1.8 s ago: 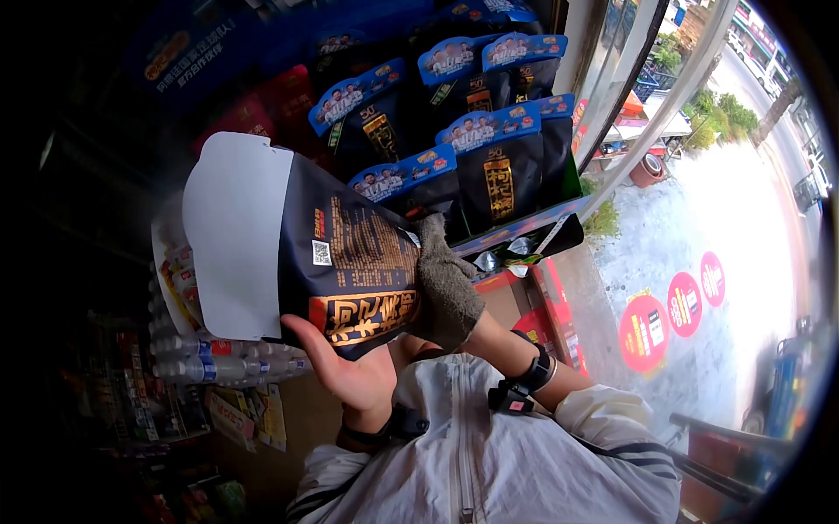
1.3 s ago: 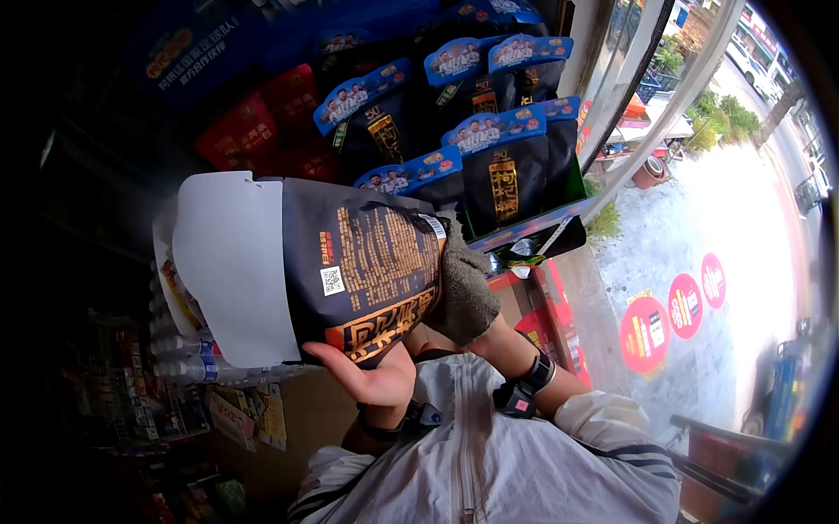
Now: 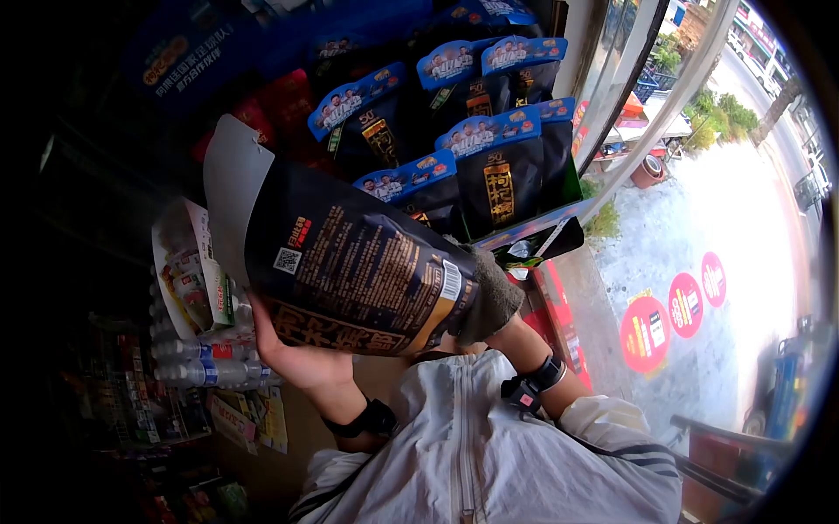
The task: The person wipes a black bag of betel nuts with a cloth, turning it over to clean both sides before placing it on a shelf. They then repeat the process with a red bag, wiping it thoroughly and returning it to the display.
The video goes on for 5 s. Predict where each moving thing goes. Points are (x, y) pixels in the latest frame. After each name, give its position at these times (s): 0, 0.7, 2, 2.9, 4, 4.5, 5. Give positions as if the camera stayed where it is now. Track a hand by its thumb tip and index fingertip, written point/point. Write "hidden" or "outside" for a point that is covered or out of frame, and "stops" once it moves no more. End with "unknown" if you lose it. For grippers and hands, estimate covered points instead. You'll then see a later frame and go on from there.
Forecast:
gray cleaning cloth: (490, 296) (479, 276) (528, 293) (490, 232) (489, 236) (512, 260) (467, 301)
black betel nut bag with blue header: (343, 259) (395, 262) (442, 336) (422, 224) (419, 226) (425, 216) (425, 216)
red betel nut bag: hidden (282, 281) (282, 281) (282, 281) (282, 281) (292, 281) (326, 323)
left hand: (249, 297)/(270, 252) (333, 363)/(314, 267) (414, 360)/(430, 339) (403, 276)/(376, 247) (407, 285)/(378, 258) (275, 269)/(270, 258) (261, 336)/(254, 329)
right hand: (445, 298)/(447, 264) (439, 302)/(434, 279) (509, 314)/(493, 292) (464, 240)/(462, 230) (463, 237)/(462, 227) (493, 269)/(482, 246) (467, 325)/(450, 301)

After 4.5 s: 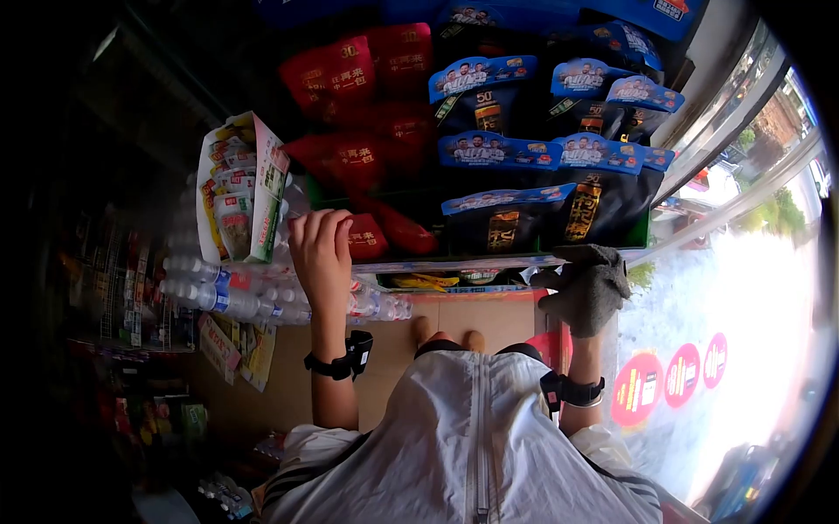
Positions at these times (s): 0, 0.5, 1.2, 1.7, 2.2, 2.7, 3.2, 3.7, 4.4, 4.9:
gray cleaning cloth: (586, 288) (531, 313) (546, 324) (552, 311) (516, 292) (519, 336) (542, 326) (540, 326) (529, 367) (563, 358)
red betel nut bag: (357, 236) (402, 297) (462, 277) (445, 280) (461, 308) (432, 267) (455, 273) (441, 268) (454, 268) (502, 267)
left hand: (346, 219)/(344, 205) (333, 297)/(330, 288) (376, 310)/(321, 255) (421, 297)/(435, 269) (455, 305)/(478, 280) (365, 268)/(402, 239) (379, 260)/(424, 238) (370, 257)/(405, 231) (359, 270)/(389, 241) (438, 291)/(453, 300)
right hand: (564, 291)/(564, 265) (524, 336)/(515, 308) (513, 320)/(508, 303) (523, 306)/(525, 281) (479, 313)/(494, 261) (481, 332)/(487, 277) (503, 322)/(510, 293) (501, 346)/(505, 300) (488, 363)/(476, 323) (544, 326)/(568, 286)

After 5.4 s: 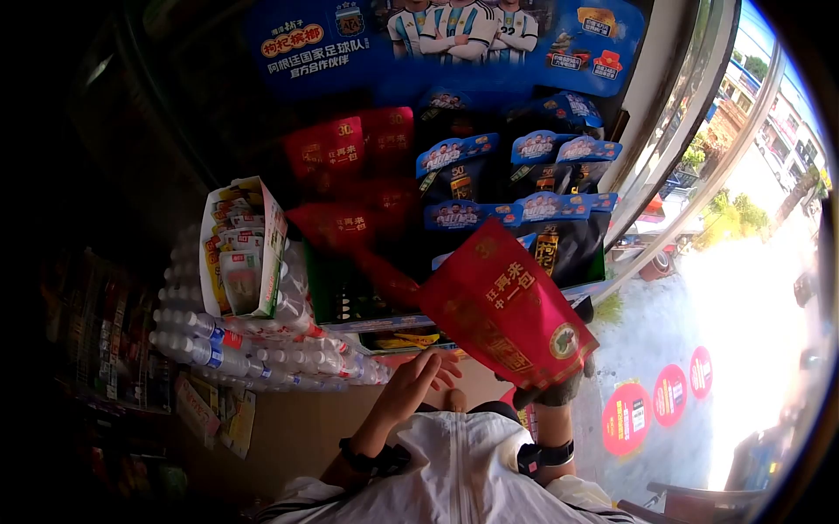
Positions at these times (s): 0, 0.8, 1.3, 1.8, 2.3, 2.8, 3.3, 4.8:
gray cleaning cloth: (553, 389) (408, 436) (399, 447) (428, 445) (426, 443) (418, 440) (409, 454) (444, 450)
red betel nut bag: (506, 308) (329, 392) (326, 398) (350, 413) (355, 424) (346, 415) (340, 426) (380, 417)
left hand: (445, 359)/(452, 354) (331, 432)/(357, 406) (334, 439)/(354, 420) (346, 441)/(376, 429) (359, 443)/(391, 431) (353, 442)/(379, 428) (337, 448)/(366, 445) (386, 466)/(381, 455)
right hand: (558, 357)/(551, 326) (396, 458)/(402, 413) (400, 467)/(403, 446) (421, 461)/(423, 435) (403, 446)/(400, 418) (395, 460)/(401, 429) (398, 466)/(393, 433) (425, 452)/(428, 420)

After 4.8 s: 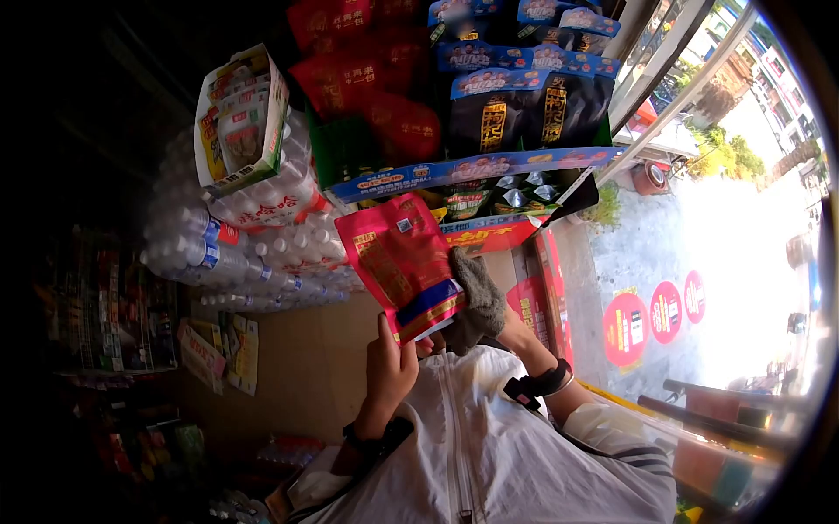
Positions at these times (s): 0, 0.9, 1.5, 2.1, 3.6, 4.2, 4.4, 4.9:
gray cleaning cloth: (476, 301) (468, 299) (474, 298) (494, 281) (482, 286) (473, 264) (447, 316) (487, 300)
red betel nut bag: (401, 266) (389, 244) (395, 230) (408, 237) (430, 297) (382, 266) (431, 242) (426, 280)
left hand: (411, 328)/(405, 315) (396, 322)/(382, 281) (397, 318)/(387, 274) (417, 315)/(382, 269) (428, 330)/(420, 311) (393, 297)/(384, 284) (430, 312)/(407, 254) (406, 284)/(382, 255)
right hand: (455, 308)/(455, 265) (450, 308)/(457, 263) (454, 305)/(457, 273) (470, 288)/(474, 257) (479, 255)/(475, 239) (453, 273)/(451, 242) (430, 326)/(423, 275) (467, 289)/(463, 272)

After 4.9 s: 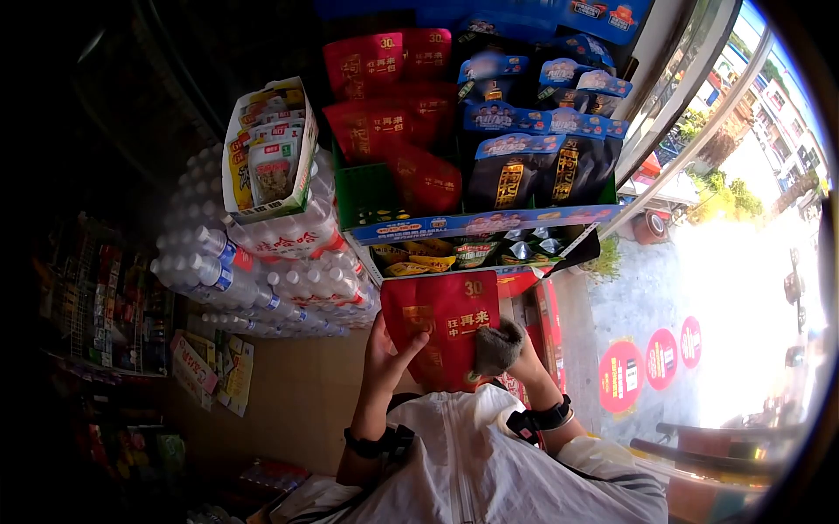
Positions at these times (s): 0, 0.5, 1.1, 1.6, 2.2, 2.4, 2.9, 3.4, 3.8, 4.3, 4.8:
gray cleaning cloth: (497, 348) (519, 302) (522, 251) (509, 227) (519, 233) (526, 231) (538, 247) (554, 222) (555, 238) (553, 217) (537, 251)
red betel nut bag: (442, 327) (386, 272) (368, 185) (378, 191) (390, 163) (394, 164) (382, 164) (401, 141) stops
red betel nut bag: (426, 179) (426, 179) (426, 179) (426, 179) (426, 179) (426, 179) (426, 179) (434, 180) (430, 132) (358, 171) (423, 219)
left hand: (424, 330)/(402, 302) (374, 283)/(366, 270) (349, 186)/(346, 173) (354, 196)/(351, 180) (381, 174)/(360, 159) (418, 169)/(397, 137) (410, 186)/(400, 139) (428, 154)/(427, 143) (400, 120)/(394, 113) (253, 190)/(246, 195) (370, 183)/(352, 180)
right hand: (480, 338)/(476, 322) (508, 300)/(508, 288) (501, 259)/(500, 251) (491, 240)/(488, 216) (511, 250)/(506, 208) (520, 246)/(519, 205) (539, 269)/(534, 228) (545, 256)/(542, 203) (549, 251)/(549, 214) (558, 220)/(549, 196) (527, 275)/(517, 253)

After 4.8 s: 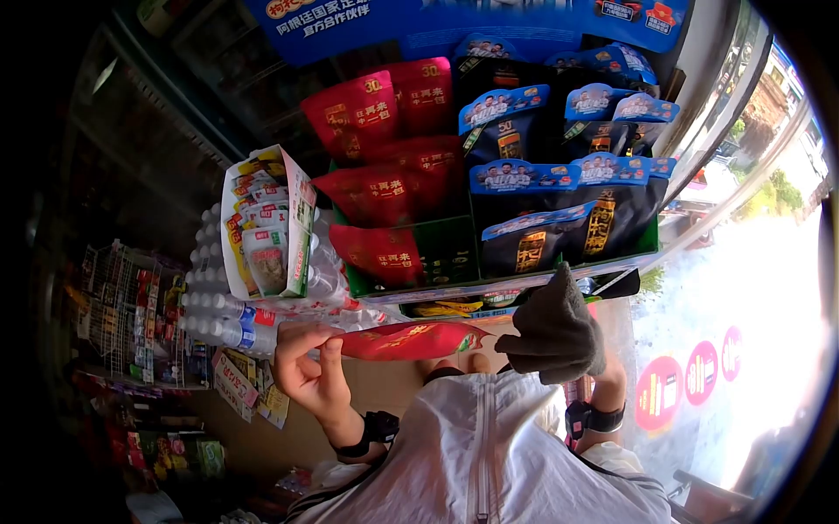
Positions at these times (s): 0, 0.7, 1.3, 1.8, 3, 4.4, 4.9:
gray cleaning cloth: (556, 330) (516, 343) (538, 342) (536, 328) (574, 297) (578, 327) (510, 296)
red betel nut bag: (409, 341) (440, 345) (466, 305) (482, 319) (498, 325) (507, 266) (463, 269)
left hand: (334, 334)/(316, 331) (404, 337)/(384, 320) (467, 353)/(442, 313) (464, 348)/(452, 328) (485, 377)/(486, 351) (479, 323)/(468, 290) (508, 361)/(486, 299)
right hand: (542, 357)/(534, 332) (495, 338)/(502, 303) (531, 309)/(540, 294) (520, 308)/(533, 273) (559, 273)/(565, 250) (566, 316)/(573, 279) (481, 340)/(499, 258)

